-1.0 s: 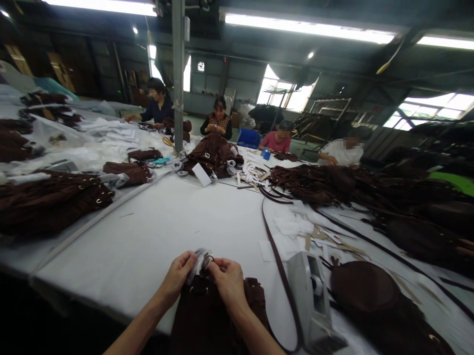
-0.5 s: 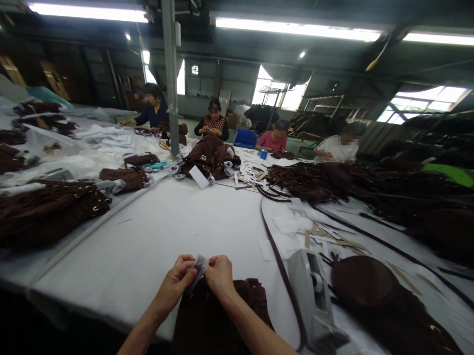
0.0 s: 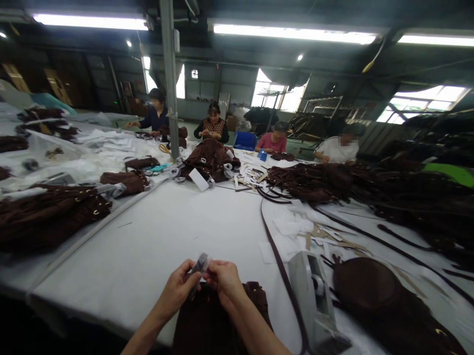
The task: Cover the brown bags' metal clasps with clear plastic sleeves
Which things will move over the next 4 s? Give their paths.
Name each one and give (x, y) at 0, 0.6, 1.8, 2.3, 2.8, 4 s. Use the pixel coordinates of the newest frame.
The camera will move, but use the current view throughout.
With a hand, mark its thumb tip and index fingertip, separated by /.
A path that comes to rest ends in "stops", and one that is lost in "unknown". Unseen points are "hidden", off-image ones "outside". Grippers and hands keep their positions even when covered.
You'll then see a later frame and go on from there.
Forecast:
brown drawstring bag: (221, 322) (220, 327) (222, 329) (225, 332) stops
left hand: (202, 271)/(198, 270) (204, 271)/(206, 274) (199, 268)/(206, 276) (203, 269)/(204, 278) (201, 271)/(201, 278) (199, 274)/(198, 284)
right hand: (207, 264)/(207, 266) (211, 257)/(210, 266) (209, 278)/(204, 273) (214, 275)/(206, 268) (216, 274)/(208, 254) (208, 278)/(203, 258)

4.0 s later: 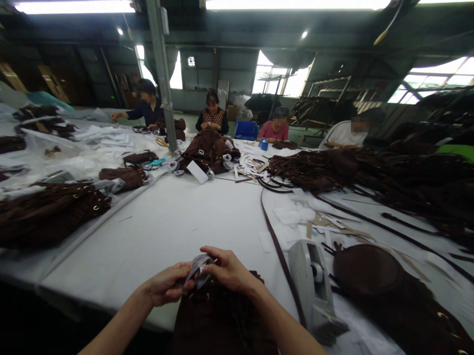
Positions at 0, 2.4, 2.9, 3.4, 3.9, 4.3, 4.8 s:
brown drawstring bag: (224, 316) (230, 293) (220, 311) stops
cardboard strip: hidden (313, 218) (214, 271) (205, 271) (202, 270) (200, 260) (201, 260)
left hand: (196, 264)/(196, 274) (198, 261)/(198, 269) (195, 259)/(197, 263) (195, 259)/(197, 267) (198, 263)/(201, 274) (200, 266)/(204, 280) (206, 268)/(208, 274)
right hand: (204, 268)/(199, 249) (311, 220)/(310, 226) (216, 271)/(217, 287) (209, 273)/(206, 288) (204, 265)/(201, 279) (211, 270)/(207, 277) (204, 274)/(200, 275)

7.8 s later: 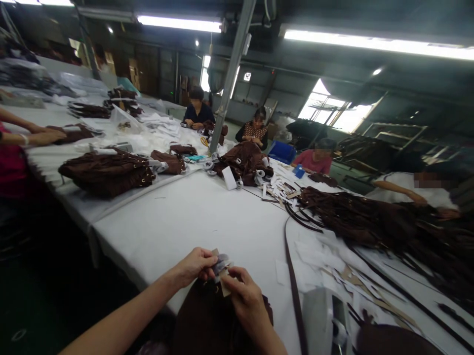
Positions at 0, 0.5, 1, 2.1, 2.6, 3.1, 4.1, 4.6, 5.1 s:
brown drawstring bag: (218, 321) (218, 318) (223, 318) hidden hidden (207, 306) (219, 334) stops
clear plastic sleeve: (221, 264) (223, 272) (227, 273) hidden hidden hidden (224, 284) stops
cardboard strip: (224, 282) (222, 265) (227, 270) hidden hidden hidden (224, 282) (222, 284) (219, 283)
left hand: (222, 257)/(219, 267) (227, 269)/(224, 273) (227, 279)/(226, 281) (225, 290)/(232, 265) unknown
right hand: (233, 285)/(222, 278) (229, 268)/(223, 269) (230, 274)/(226, 264) (233, 276)/(238, 282) unknown

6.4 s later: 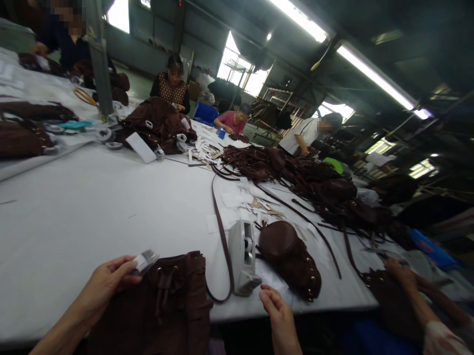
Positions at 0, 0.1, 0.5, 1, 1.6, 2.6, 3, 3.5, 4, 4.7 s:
brown drawstring bag: (156, 306) (156, 306) (157, 308) (146, 312) (141, 308) (144, 305) (145, 307) (148, 304) (150, 303) (152, 300)
clear plastic sleeve: (146, 260) (146, 260) (148, 261) (147, 260) (145, 258) (146, 258) (144, 255) (148, 257) (136, 262) (139, 250)
cardboard strip: (141, 262) (141, 262) (143, 263) (142, 263) (140, 264) (140, 265) (141, 261) (142, 262) (138, 261) (146, 242)
piece of clear tape: (257, 282) (256, 286) (256, 289) (187, 286) (143, 267) (143, 264) (143, 262) (145, 261) (139, 261) (146, 242)
left hand: (142, 261)/(141, 261) (142, 261)/(140, 261) (143, 263)/(142, 262) (145, 259)/(148, 262) (141, 263)/(148, 264) (141, 258)/(144, 267) (141, 254)/(144, 261) (137, 250)/(141, 262) (139, 243)/(140, 253) (122, 256)/(123, 247)
right hand: (262, 288)/(258, 289) (260, 291)/(256, 292) (254, 289)/(252, 297) (181, 287)/(182, 293) (143, 264)/(144, 275) (143, 262)/(151, 277) (148, 265)/(151, 262) (150, 261)/(153, 263) (144, 266)/(131, 252) (153, 245)/(151, 235)

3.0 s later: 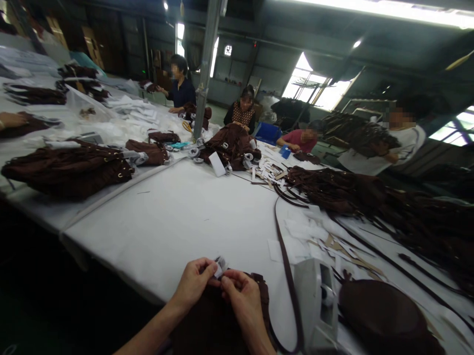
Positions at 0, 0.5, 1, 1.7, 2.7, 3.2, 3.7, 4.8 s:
brown drawstring bag: (218, 318) (221, 316) (223, 317) (221, 314) (221, 309) (220, 308) (218, 308) (184, 291)
clear plastic sleeve: (219, 265) (222, 268) (215, 269) (213, 258) (217, 278) (208, 264) (211, 271) (185, 226)
cardboard strip: (218, 270) (219, 271) (217, 269) (219, 252) (216, 258) (214, 261) (212, 272) (185, 224)
piece of clear tape: (218, 271) (220, 271) (217, 269) (219, 252) hidden hidden hidden hidden
left hand: (219, 263)/(218, 270) (217, 258)/(216, 270) (219, 252)/(215, 262) (204, 259)/(202, 250) (224, 286)/(226, 282) (211, 242)/(214, 244) (217, 266)/(215, 272) (182, 245)/(181, 232)
right hand: (223, 276)/(224, 275) (224, 273)/(225, 276) (220, 276)/(213, 259) (224, 257)/(223, 247) (229, 301)/(224, 302) (244, 297)/(247, 277) (244, 309)/(251, 285) (279, 298)/(282, 287)

